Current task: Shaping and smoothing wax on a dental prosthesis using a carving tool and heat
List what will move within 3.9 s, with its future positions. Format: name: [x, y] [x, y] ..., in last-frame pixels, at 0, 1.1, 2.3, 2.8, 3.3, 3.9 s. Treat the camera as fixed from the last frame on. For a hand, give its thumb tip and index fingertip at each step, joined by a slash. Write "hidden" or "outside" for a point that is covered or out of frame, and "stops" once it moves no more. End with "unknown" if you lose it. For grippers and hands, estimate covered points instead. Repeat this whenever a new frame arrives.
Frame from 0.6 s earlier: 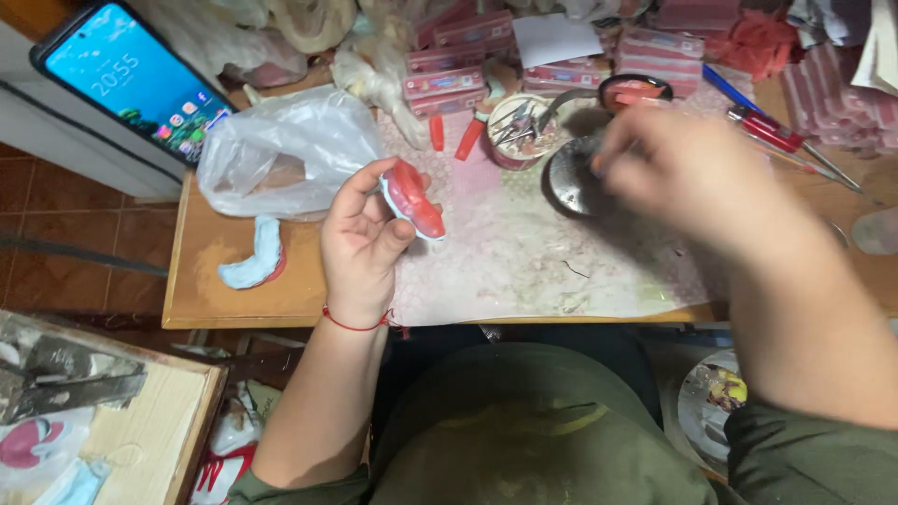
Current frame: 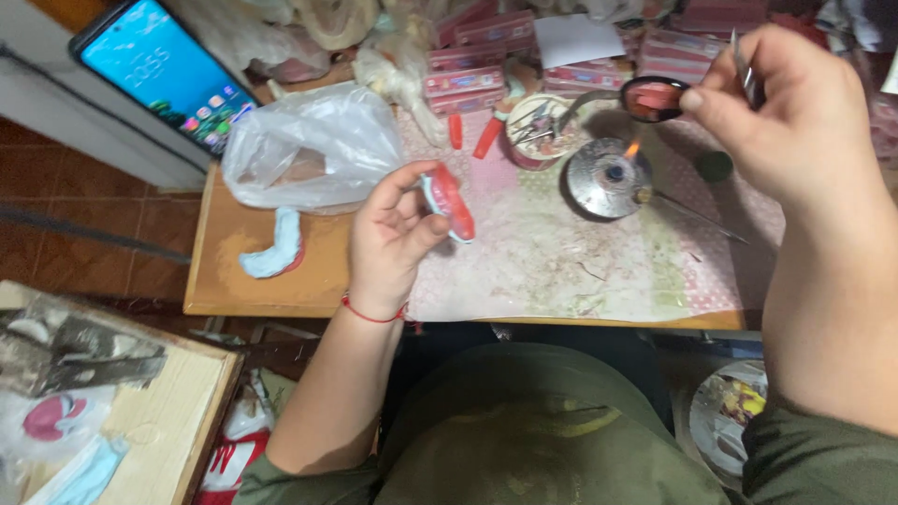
pink wax denture on blue cast: [448, 202] [462, 219] [458, 209] [457, 204] [442, 192] [427, 189]
metal wax carving knife: [742, 67] [481, 216] [484, 226] [484, 231] [577, 170] [684, 102]
small pink wax strip: hidden hidden hidden hidden [500, 218] [656, 102]
left hand: [449, 223]/[431, 168] [462, 230]/[453, 186] [459, 215]/[446, 173] [454, 207]/[443, 172] [430, 195]/[421, 159] [413, 205]/[403, 161]
right hand: [687, 96]/[721, 88] [465, 276]/[525, 222] [465, 254]/[516, 233] [468, 244]/[515, 239] [487, 241]/[526, 243] [699, 120]/[792, 93]

